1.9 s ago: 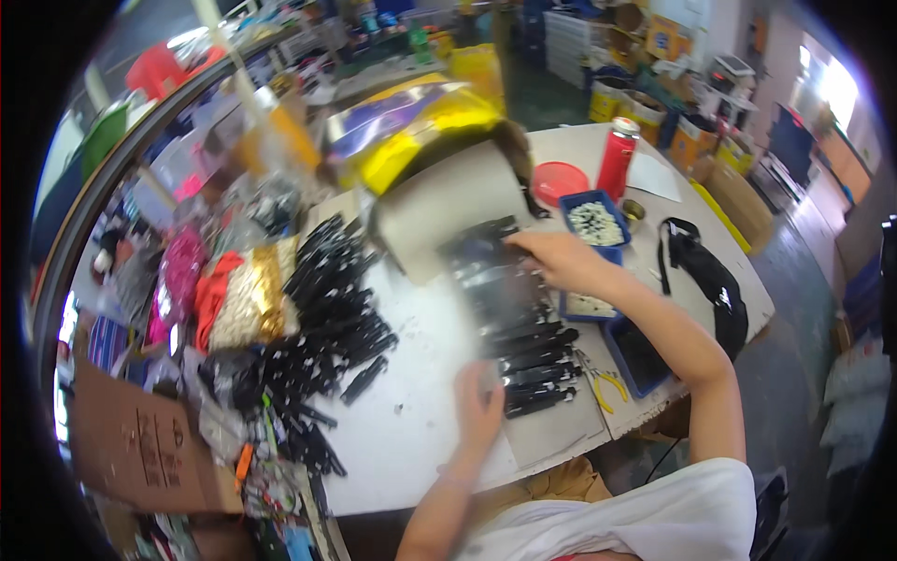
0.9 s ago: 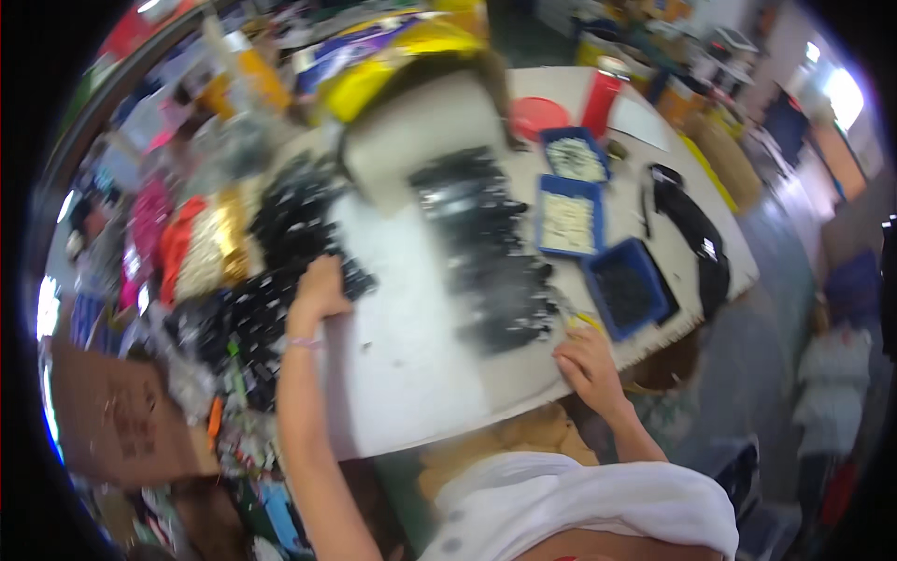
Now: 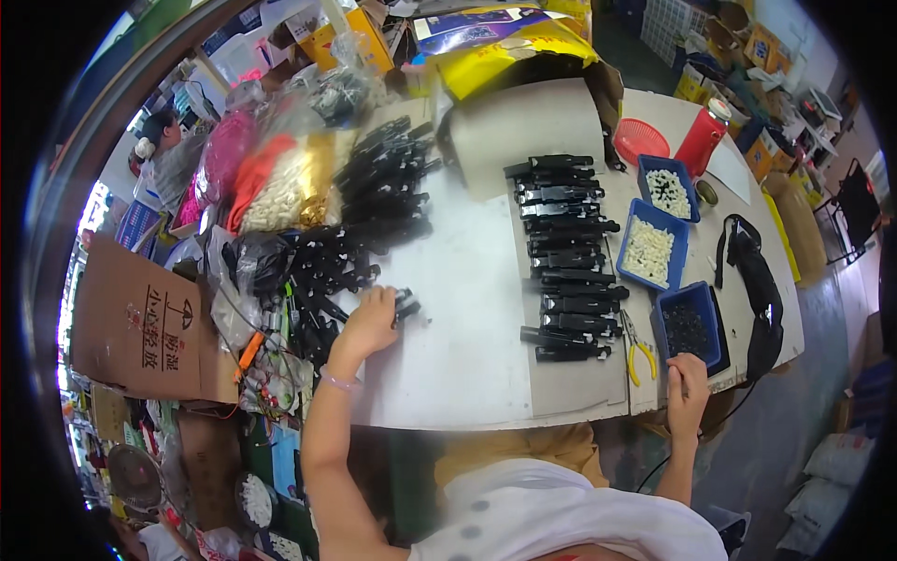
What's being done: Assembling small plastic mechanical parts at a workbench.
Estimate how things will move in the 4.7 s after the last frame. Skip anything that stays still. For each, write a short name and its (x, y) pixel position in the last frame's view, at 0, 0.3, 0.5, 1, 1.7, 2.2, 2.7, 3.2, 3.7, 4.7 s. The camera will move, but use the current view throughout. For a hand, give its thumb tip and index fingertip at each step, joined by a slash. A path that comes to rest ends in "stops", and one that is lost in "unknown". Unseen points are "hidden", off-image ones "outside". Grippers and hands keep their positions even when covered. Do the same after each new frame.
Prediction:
bunch of black plastic tubes: (401, 304) (436, 259) (428, 233) (429, 280) (466, 368) (597, 402) (605, 407) (604, 409) (606, 411) (595, 413)
left hand: (389, 319)/(393, 290) (425, 273)/(429, 244) (412, 246)/(421, 222) (424, 289)/(436, 257) (500, 369)/(471, 342) (605, 415)/(602, 371) (607, 417)/(605, 375) (600, 423)/(605, 377) (608, 417)/(607, 377) (603, 413)/(603, 380)
right hand: (675, 370)/(674, 365) (663, 367)/(663, 361) (662, 367)/(662, 361) (685, 351)/(691, 346) (687, 344)/(690, 342) (688, 356)/(688, 347) (631, 386)/(630, 379) (633, 401)/(625, 386) (629, 399)/(625, 388) (681, 353)/(685, 347)

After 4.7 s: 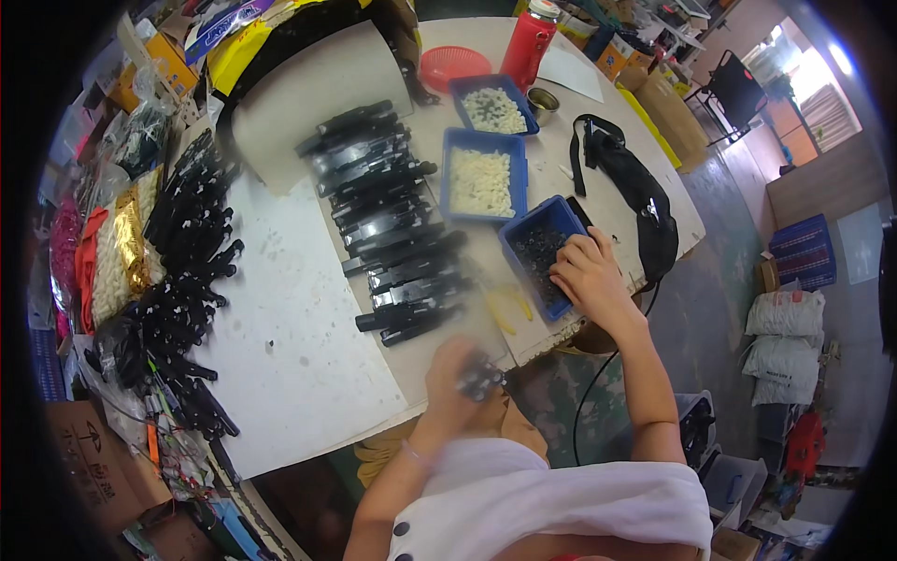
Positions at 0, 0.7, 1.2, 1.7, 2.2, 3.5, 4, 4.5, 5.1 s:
right hand: (557, 280)/(559, 273) (555, 275)/(554, 270) (518, 373)/(509, 366) (512, 372)/(504, 360) (521, 360)/(507, 362) (560, 271)/(555, 265) (558, 276)/(559, 269) (496, 365)/(485, 361) (514, 366)/(485, 365)

